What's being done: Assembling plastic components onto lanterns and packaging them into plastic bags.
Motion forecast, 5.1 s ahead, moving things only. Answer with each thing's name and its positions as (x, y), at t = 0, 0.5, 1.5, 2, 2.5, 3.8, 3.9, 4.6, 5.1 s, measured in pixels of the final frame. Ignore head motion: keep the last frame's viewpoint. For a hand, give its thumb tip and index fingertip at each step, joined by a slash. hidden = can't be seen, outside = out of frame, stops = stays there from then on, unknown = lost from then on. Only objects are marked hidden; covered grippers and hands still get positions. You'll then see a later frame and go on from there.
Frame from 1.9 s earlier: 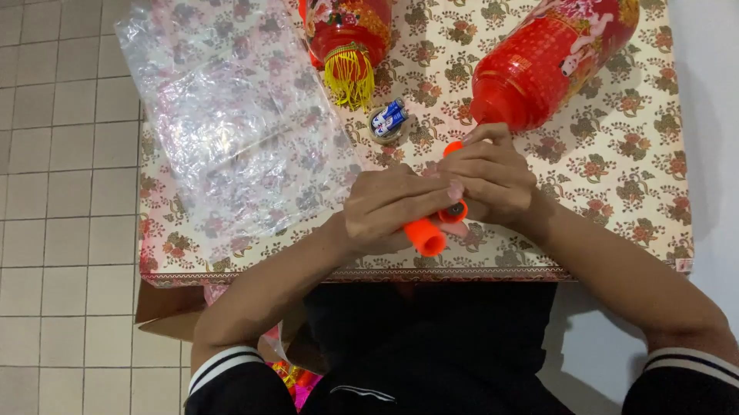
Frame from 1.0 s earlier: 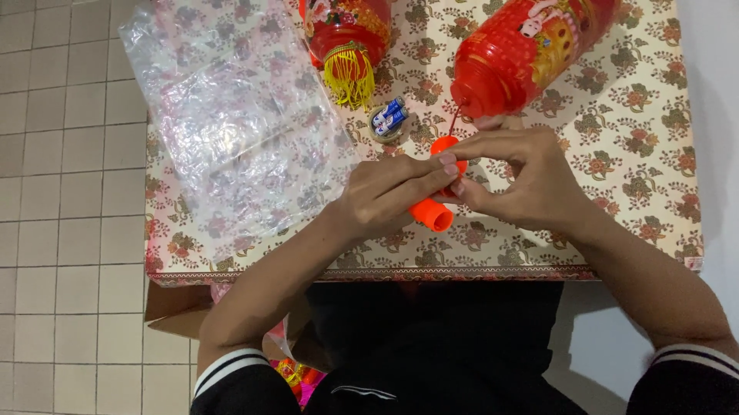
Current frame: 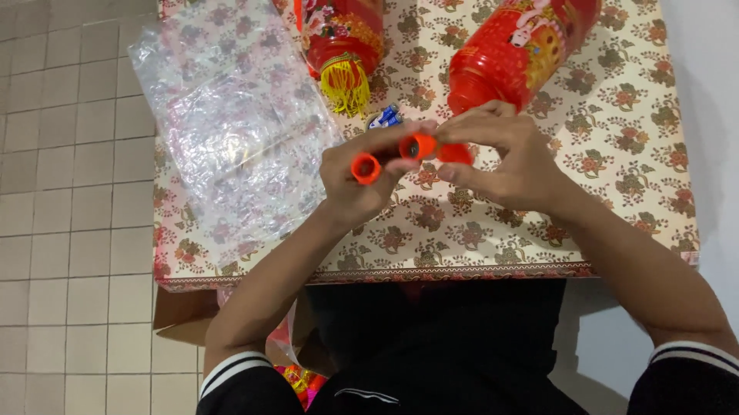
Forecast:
red printed plastic lantern with yellow tassel: (525, 48) (521, 43) (515, 50) (507, 45) (494, 43) (530, 52) (531, 51) (530, 46) (533, 45)
orange plastic handle tube: (366, 169) (369, 148) (407, 163) (415, 159) (404, 166) (418, 162) (418, 162) (423, 156) (425, 157)
left hand: (425, 162)/(421, 124) (420, 144)/(426, 114) (433, 173)/(440, 149) (433, 166)/(432, 136) (431, 175)/(436, 158) (417, 159)/(423, 147) (418, 159)/(422, 147) (434, 161)/(432, 130) (433, 164)/(436, 135)
right hand: (444, 171)/(435, 143) (438, 166)/(448, 120) (455, 153)/(439, 153) (448, 155)/(445, 140) (451, 166)/(444, 163) (438, 160)/(441, 154) (442, 151)/(442, 156) (448, 140)/(465, 146) (450, 144)/(460, 156)

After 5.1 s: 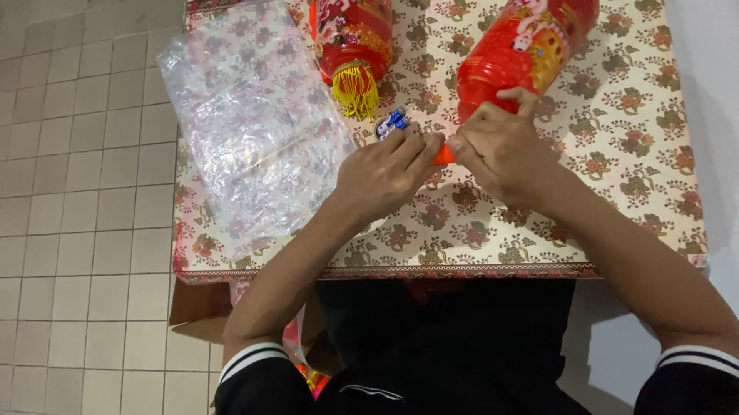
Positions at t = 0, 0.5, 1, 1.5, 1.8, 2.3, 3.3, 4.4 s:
red printed plastic lantern with yellow tassel: (527, 51) (535, 46) (544, 42) (537, 42) (534, 43) (541, 46) (560, 46) (566, 74)
orange plastic handle tube: (427, 158) (425, 158) (425, 150) (421, 142) (422, 152) (418, 143) (395, 152) (369, 165)
left hand: (435, 165)/(437, 137) (430, 164)/(435, 142) (435, 160)/(432, 130) (428, 149)/(428, 123) (431, 161)/(432, 139) (419, 151)/(431, 127) (421, 152)/(419, 144) (423, 144)/(422, 144)
right hand: (451, 146)/(462, 157) (449, 153)/(455, 149) (443, 151)/(450, 131) (458, 146)/(452, 123) (443, 153)/(450, 135) (480, 110)/(468, 118) (446, 165)/(440, 137) (439, 163)/(435, 128)

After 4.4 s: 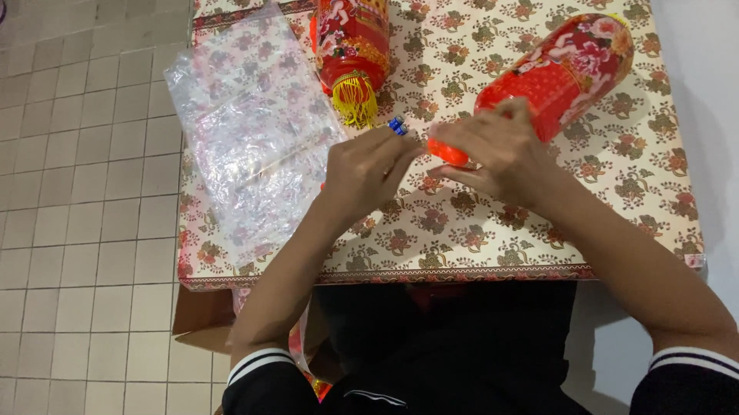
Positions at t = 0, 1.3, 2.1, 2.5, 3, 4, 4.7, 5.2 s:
red printed plastic lantern with yellow tassel: (557, 78) (526, 87) (501, 85) (513, 65) (478, 85) (458, 117) (424, 89) (375, 95)
orange plastic handle tube: (369, 168) (382, 209) (376, 205) (386, 195) (396, 263) (351, 254) (348, 202) (315, 156)
left hand: (421, 147)/(420, 148) (421, 147)/(415, 111) (406, 142)/(382, 96) (416, 158)/(387, 87) (374, 120)/(387, 85) (418, 192)/(401, 101) (471, 268)/(467, 231) (392, 182)/(380, 136)
right hand: (437, 167)/(432, 132) (462, 156)/(476, 68) (462, 135)/(523, 39) (466, 119)/(550, 35) (435, 180)/(508, 127) (520, 154)/(568, 28) (546, 84)/(480, 82) (476, 164)/(453, 113)

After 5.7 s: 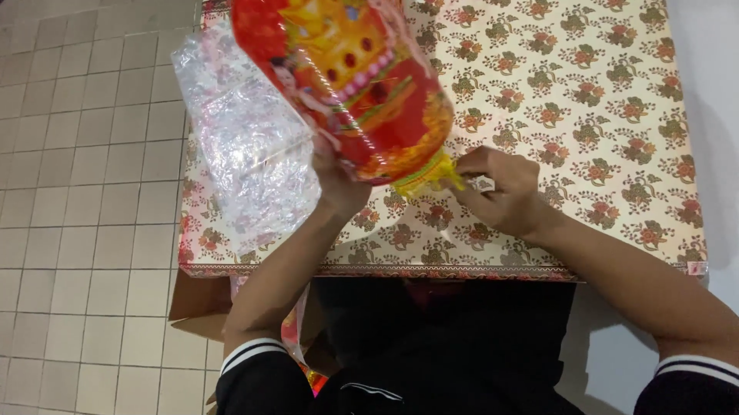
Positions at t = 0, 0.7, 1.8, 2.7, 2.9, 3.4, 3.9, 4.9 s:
red printed plastic lantern with yellow tassel: (352, 78) (351, 84) (320, 72) (324, 75) (352, 77) (319, 73) (351, 79) (326, 65)
orange plastic handle tube: hidden hidden hidden hidden (305, 132) (283, 141) (443, 77) hidden
left hand: (312, 133)/(349, 87) (326, 150)/(337, 95) (362, 152)/(329, 98) (371, 166)/(306, 90) (391, 169)/(345, 96) (340, 165)/(291, 110) (324, 134)/(359, 101) (363, 146)/(319, 84)
right hand: (446, 175)/(455, 185) (452, 179)/(457, 172) (452, 145)/(441, 150) (437, 167)/(433, 179) (442, 165)/(415, 147) (427, 181)/(421, 175) (436, 181)/(438, 198) (418, 191)/(421, 189)

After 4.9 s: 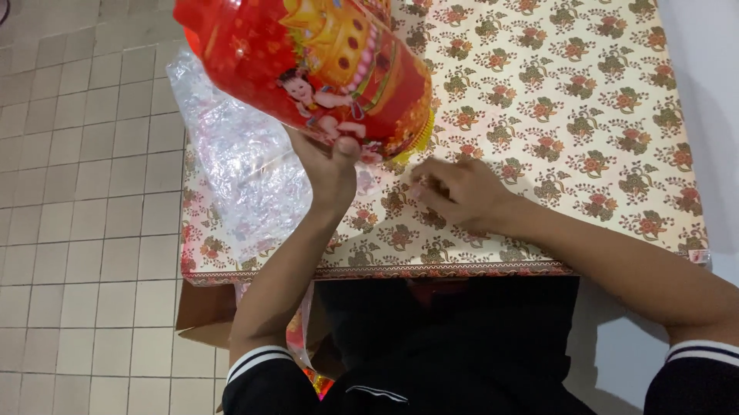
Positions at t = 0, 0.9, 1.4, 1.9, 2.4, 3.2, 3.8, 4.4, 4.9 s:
red printed plastic lantern with yellow tassel: (314, 69) (374, 79) (422, 84) (427, 77) (431, 74) (445, 69) (464, 78) (457, 69) (467, 66)
orange plastic handle tube: hidden (286, 84) (316, 91) (346, 97) (375, 103) (379, 112) (381, 111) (382, 110) (390, 97)
left hand: (354, 147)/(309, 89) (383, 161)/(362, 91) (452, 197)/(359, 87) (411, 169)/(369, 77) (418, 175)/(355, 84) (426, 152)/(393, 89) (456, 178)/(397, 75) (437, 150)/(393, 82) (422, 148)/(403, 87)
right hand: (412, 190)/(416, 188) (477, 182)/(499, 56) (453, 178)/(496, 90) (467, 159)/(489, 84) (482, 146)/(501, 76) (470, 154)/(500, 74) (495, 167)/(536, 88) (465, 149)/(508, 72) (493, 139)/(514, 76)

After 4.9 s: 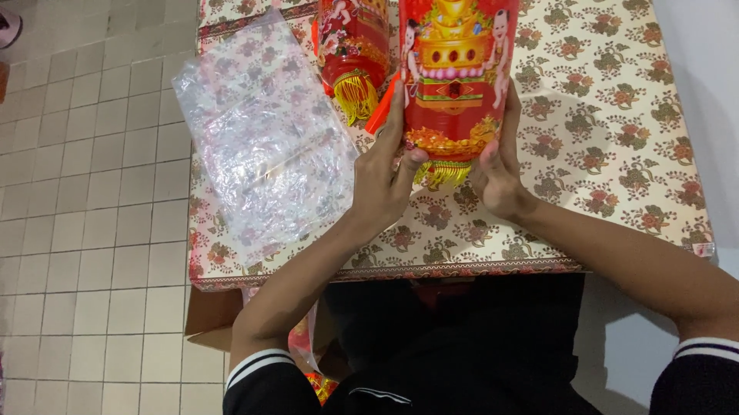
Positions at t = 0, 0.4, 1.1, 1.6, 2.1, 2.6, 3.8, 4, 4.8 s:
red printed plastic lantern with yellow tassel: (456, 71) (458, 72) (476, 79) (485, 81) (492, 84) (428, 118) (455, 140) (456, 138) (466, 148)
orange plastic handle tube: (383, 104) (385, 102) (399, 92) (408, 86) hidden hidden (386, 119) (390, 114) (393, 127)
left hand: (415, 152)/(395, 94) (428, 151)/(401, 91) (451, 169)/(403, 90) (430, 158)/(406, 99) (417, 154)/(413, 119) (428, 188)/(368, 87) (401, 174)/(392, 127) (402, 167)/(395, 123) (414, 181)/(403, 143)
right hand: (485, 141)/(503, 79) (477, 143)/(507, 73) (458, 147)/(475, 78) (490, 135)/(487, 80) (497, 139)/(476, 78) (425, 188)/(449, 92) (449, 204)/(515, 74) (464, 188)/(497, 84) (521, 151)/(516, 124)

